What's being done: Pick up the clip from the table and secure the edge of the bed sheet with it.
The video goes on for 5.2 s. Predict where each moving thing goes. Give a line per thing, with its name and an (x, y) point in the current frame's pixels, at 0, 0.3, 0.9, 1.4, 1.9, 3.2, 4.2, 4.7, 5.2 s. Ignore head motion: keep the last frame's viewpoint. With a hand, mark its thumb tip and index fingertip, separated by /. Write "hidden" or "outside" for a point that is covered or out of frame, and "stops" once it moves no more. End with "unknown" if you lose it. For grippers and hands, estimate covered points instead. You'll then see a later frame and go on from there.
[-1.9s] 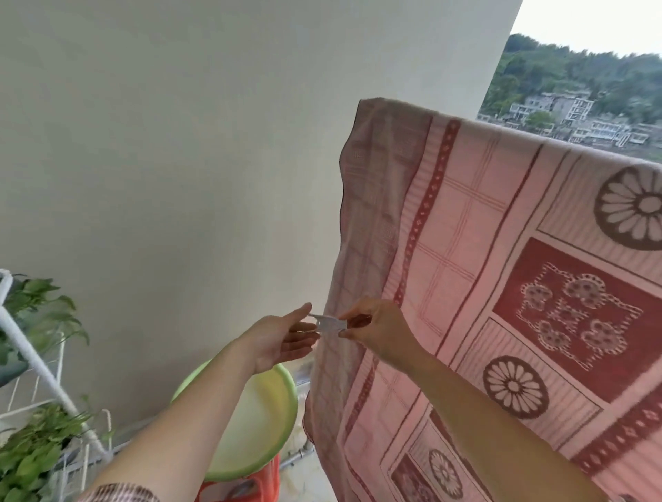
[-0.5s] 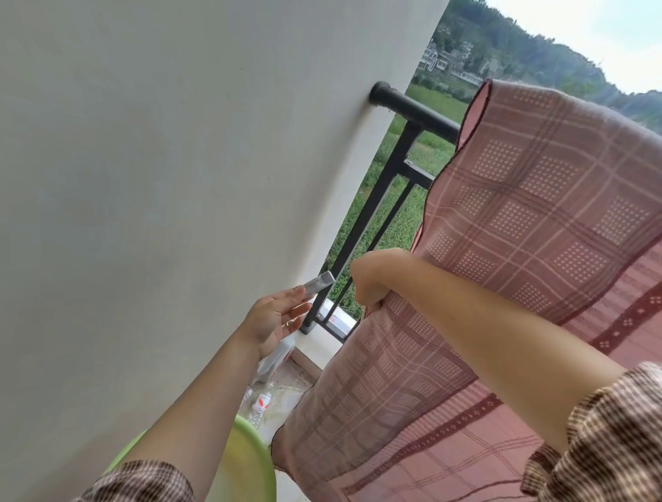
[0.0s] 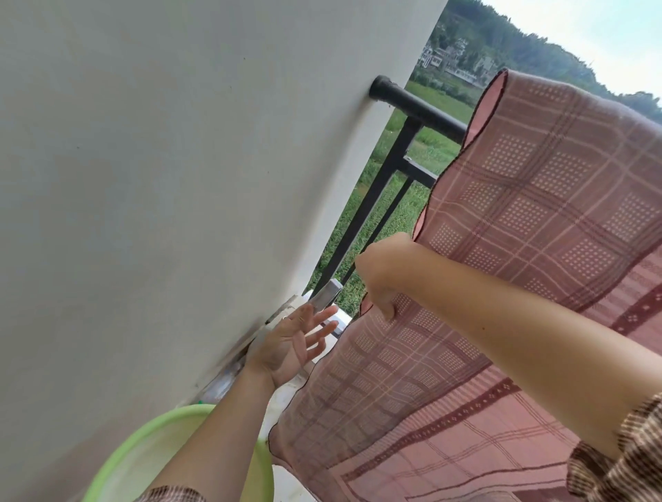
gray plastic clip: (326, 295) (338, 280) (339, 286) (364, 291) (370, 282) hidden hidden hidden hidden
pink patterned bed sheet: (496, 331) (501, 336) (509, 338) (516, 345) (543, 358) outside stops
left hand: (316, 307)/(323, 308) (331, 291)/(345, 288) (324, 293)/(332, 292) (349, 290)/(350, 279) (354, 279)/(357, 263) outside unknown
right hand: (387, 314)/(370, 273) (378, 279)/(379, 276) (399, 257)/(399, 262) (392, 259)/(397, 264) (383, 256)/(391, 260) outside unknown

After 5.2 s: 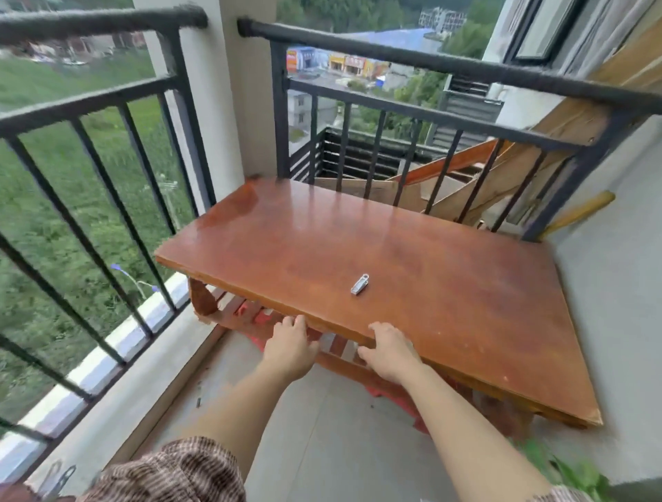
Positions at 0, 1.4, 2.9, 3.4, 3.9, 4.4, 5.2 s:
gray plastic clip: (360, 284) (311, 300) hidden hidden hidden hidden hidden
left hand: (314, 337)/(303, 328) (283, 333)/(267, 327) unknown
right hand: (361, 345)/(368, 328) (311, 300)/(315, 305) unknown

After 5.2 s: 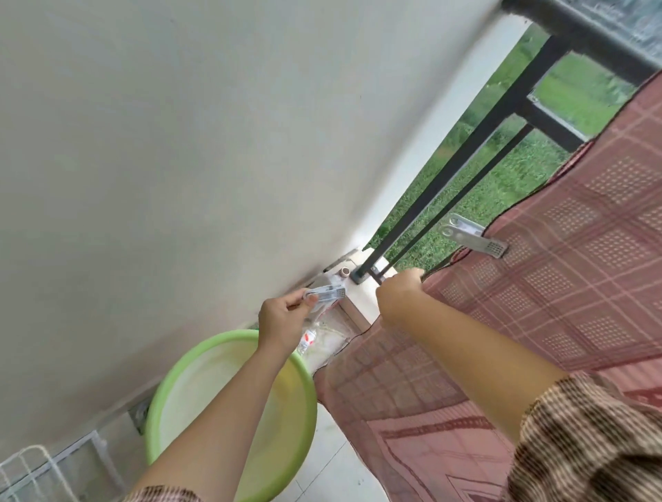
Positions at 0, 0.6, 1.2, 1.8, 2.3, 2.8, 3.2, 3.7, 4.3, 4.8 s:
gray plastic clip: (326, 294) (323, 314) (324, 321) (313, 323) (311, 320) (318, 320) (323, 325) (316, 328) (320, 328) (337, 322)
pink patterned bed sheet: (528, 321) (488, 345) (499, 356) (482, 354) (467, 364) (462, 360) (469, 363) (441, 356) (445, 369) (486, 361)
left hand: (314, 292)/(315, 287) (312, 314)/(312, 307) (317, 319)/(314, 314) (306, 321)/(303, 316) (308, 321)/(305, 317) (312, 321)/(310, 312) (317, 326)/(317, 320) (309, 328)/(304, 321) (314, 330)/(314, 324) (329, 323)/(328, 314)
right hand: (385, 311)/(391, 287) (382, 314)/(380, 317) (371, 335)/(375, 326) (368, 324)/(393, 323) (393, 309)/(393, 305) (389, 299)/(383, 302) (387, 311)/(382, 311) (400, 305)/(404, 305) (352, 308)/(376, 298) (387, 317)/(386, 306)

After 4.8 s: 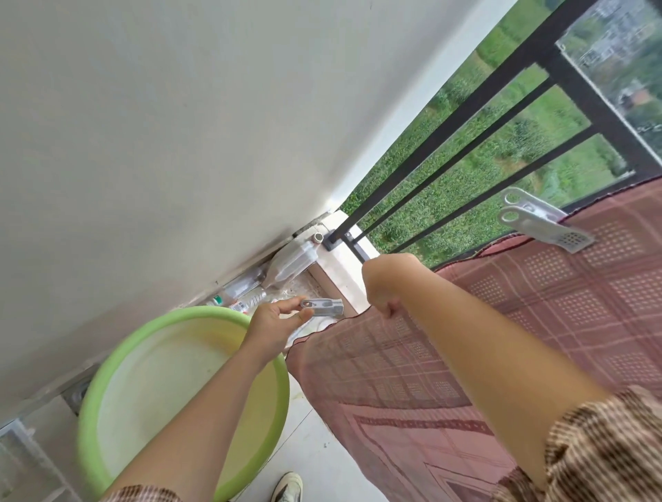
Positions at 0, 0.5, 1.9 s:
gray plastic clip: (323, 307) (334, 306) (350, 308)
left hand: (314, 309)/(311, 296) (324, 310)/(326, 298) (341, 303)/(344, 287)
right hand: (387, 304)/(387, 293) (378, 305)/(390, 300) (391, 278)/(387, 284)

